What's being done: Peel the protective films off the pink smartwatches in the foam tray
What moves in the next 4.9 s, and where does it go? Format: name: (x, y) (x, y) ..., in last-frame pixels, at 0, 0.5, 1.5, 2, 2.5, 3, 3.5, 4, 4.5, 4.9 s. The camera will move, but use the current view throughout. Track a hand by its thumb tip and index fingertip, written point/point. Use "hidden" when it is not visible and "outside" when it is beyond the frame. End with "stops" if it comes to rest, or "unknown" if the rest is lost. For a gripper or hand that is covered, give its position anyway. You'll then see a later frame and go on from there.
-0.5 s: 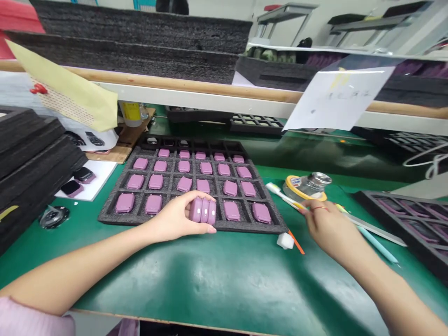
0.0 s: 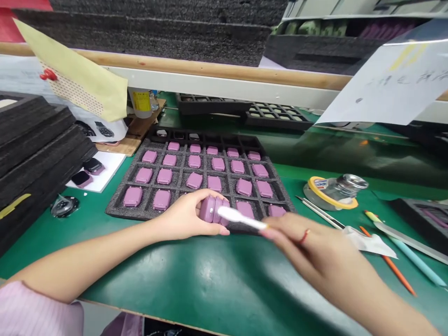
yellow and white toothbrush: (270, 229) (274, 217) (340, 239) stops
pink smartwatch: (224, 213) (226, 215) (234, 228) (248, 229) (242, 227) (240, 227) (236, 232) (233, 232) (233, 234) (243, 225)
pink smartwatch: (217, 211) (218, 212) (222, 225) (235, 227) (230, 223) (228, 224) (223, 228) (220, 230) (222, 232) (230, 221)
pink smartwatch: (208, 209) (208, 210) (208, 224) (220, 224) (217, 218) (215, 223) (210, 224) (207, 231) (208, 235) (216, 217)
left hand: (232, 236)/(226, 204) (231, 237)/(226, 205) (246, 266)/(233, 220) (224, 270)/(231, 225) (243, 228)/(237, 225) (244, 258)/(241, 220) (253, 264)/(239, 235) (238, 253)/(241, 217) (240, 245)/(246, 230) (253, 266)/(239, 201)
right hand: (264, 224)/(260, 226) (260, 218)/(258, 220) (203, 242)/(199, 178) (206, 241)/(225, 160) (205, 235)/(218, 164) (204, 237)/(211, 171) (203, 237)/(217, 169) (277, 179)/(250, 153) (206, 254)/(204, 178) (205, 244)/(231, 163)

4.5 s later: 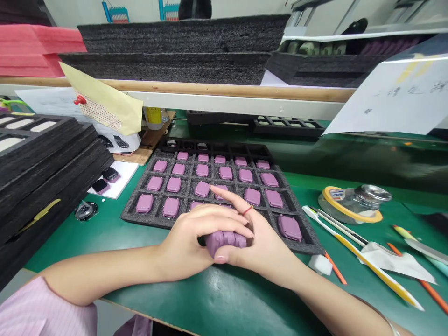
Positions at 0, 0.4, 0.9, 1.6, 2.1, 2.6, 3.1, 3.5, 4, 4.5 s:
pink smartwatch: (239, 243) (248, 234) (239, 235) (230, 225) (216, 237) (209, 233) (208, 234) (210, 232) (215, 238) (210, 237)
pink smartwatch: (228, 241) (235, 230) (227, 230) (218, 223) (204, 239) (194, 236) (192, 236) (195, 236) (200, 234) (195, 237)
pink smartwatch: (215, 243) (222, 226) (215, 226) (206, 224) (196, 241) (185, 240) (185, 239) (187, 240) stops
clear protective film: hidden hidden hidden hidden hidden (220, 195) (229, 176) (208, 235) hidden hidden
left hand: (245, 254)/(252, 240) (256, 274)/(246, 211) (253, 262)/(243, 235) (244, 249)/(239, 211) (211, 207)/(233, 240) (201, 204)/(226, 226) (203, 208)/(224, 225) (200, 207)/(220, 223) (205, 210)/(218, 235) (209, 210)/(221, 231)
right hand: (212, 260)/(211, 188) (212, 251)/(235, 176) (212, 243)/(228, 180) (232, 273)/(240, 238) (216, 246)/(219, 243) (224, 250)/(234, 210) (238, 224)/(245, 186) (251, 281)/(210, 261) (206, 251)/(203, 219) (212, 248)/(205, 214)

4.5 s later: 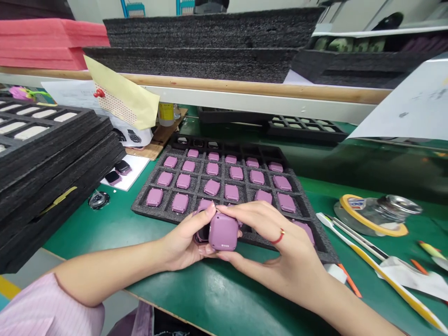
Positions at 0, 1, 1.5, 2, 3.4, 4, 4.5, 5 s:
white wiping cloth: (413, 278) (413, 278) (413, 278) (413, 278) (414, 271) (411, 204) (234, 239) (225, 233)
pink smartwatch: (223, 232) (252, 203) stops
pink smartwatch: (206, 231) (218, 227) (220, 231) (221, 232) (222, 234) (224, 230) (220, 236) (220, 237)
pink smartwatch: (199, 235) (201, 233) (202, 235) (202, 236) (207, 225) (206, 227) (206, 234) (208, 234)
clear protective film: hidden hidden (265, 187) (248, 202) (223, 252) (224, 253) (230, 259) (230, 262)
left hand: (222, 206)/(233, 228) (218, 199)/(230, 229) (220, 200)/(239, 224) (217, 201)/(238, 226) (243, 232)/(237, 226) (247, 240)/(243, 235) (244, 247)/(237, 238) (240, 250)/(233, 238)
right hand: (223, 244)/(219, 209) (219, 238)/(224, 237) (299, 186)/(300, 190) (258, 219)/(253, 215) (395, 239)/(405, 253) (387, 181)/(399, 199) (223, 225)/(228, 228) (219, 215)/(227, 227)

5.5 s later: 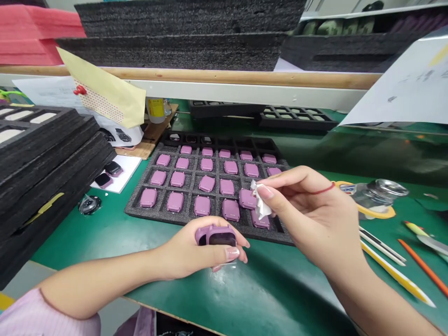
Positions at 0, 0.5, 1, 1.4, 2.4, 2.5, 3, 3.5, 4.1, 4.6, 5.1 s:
white wiping cloth: (260, 201) (380, 184) (346, 204) stops
pink smartwatch: (222, 238) (218, 233) (215, 236) (213, 233) (211, 229) (212, 229) (251, 189) (246, 195) stops
pink smartwatch: (202, 236) (200, 233) (198, 240) (197, 238) (195, 236) (195, 236) (210, 237) (219, 230) (217, 227) stops
clear protective film: (227, 266) (225, 258) (220, 238) (216, 235) hidden hidden hidden hidden hidden hidden hidden
clear protective film: hidden hidden hidden hidden hidden hidden hidden hidden (251, 184) (231, 206) (215, 230)
left hand: (247, 253)/(244, 249) (241, 243)/(241, 242) (214, 199)/(230, 237) (214, 198)/(228, 233) (211, 194)/(226, 227) (213, 194)/(227, 229) (231, 213)/(232, 234) (217, 199)/(231, 230) (212, 197)/(239, 218) (211, 198)/(235, 222) (209, 200)/(228, 226)
right hand: (257, 185)/(263, 190) (353, 175)/(354, 184) (231, 240)/(231, 245) (244, 257)/(214, 249) (211, 243)/(210, 209) (210, 247)/(209, 210) (246, 194)/(246, 180) (219, 249)/(225, 239) (275, 184)/(280, 185) (252, 227)/(236, 221) (229, 255)/(210, 244)

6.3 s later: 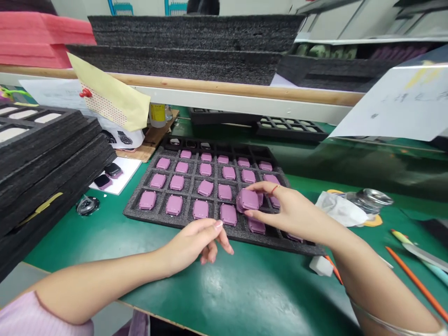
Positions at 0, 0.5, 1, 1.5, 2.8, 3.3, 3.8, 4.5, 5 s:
pink smartwatch: (245, 205) (238, 178) (220, 145) (223, 149) stops
pink smartwatch: (247, 203) (241, 175) (229, 139) (240, 151) stops
pink smartwatch: (249, 198) (243, 176) (235, 140) (257, 154) hidden hidden hidden (253, 154) (253, 154)
stack of three pink smartwatches: hidden hidden hidden hidden (204, 141) (182, 136) (188, 152) (213, 216) (222, 231)
left hand: (230, 218)/(224, 244) (229, 258)/(222, 262) (219, 239)/(206, 245) (220, 240)/(207, 247) (218, 239)/(204, 246) (218, 245)/(203, 247) (219, 249)/(208, 248) (198, 195)/(222, 212) (209, 210)/(218, 235)
right hand: (246, 208)/(244, 188) (237, 182)/(229, 171) (224, 142)/(225, 138) (249, 147)/(247, 145) (198, 143)/(197, 138) (178, 140)/(179, 136) unknown

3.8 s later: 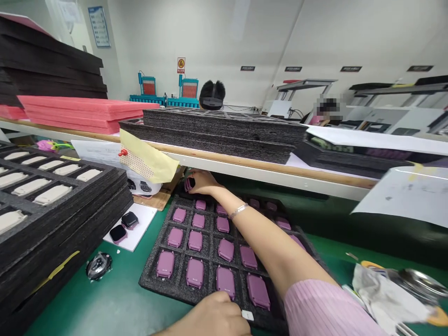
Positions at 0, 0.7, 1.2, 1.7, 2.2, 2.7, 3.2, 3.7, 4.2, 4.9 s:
stack of three pink smartwatches: (209, 206) (261, 313) outside (260, 335) outside outside outside outside outside outside
left hand: outside (245, 285)/(262, 297) (260, 309)/outside outside outside/(283, 324) outside/(283, 313) outside/(282, 333) outside/(272, 331) outside outside

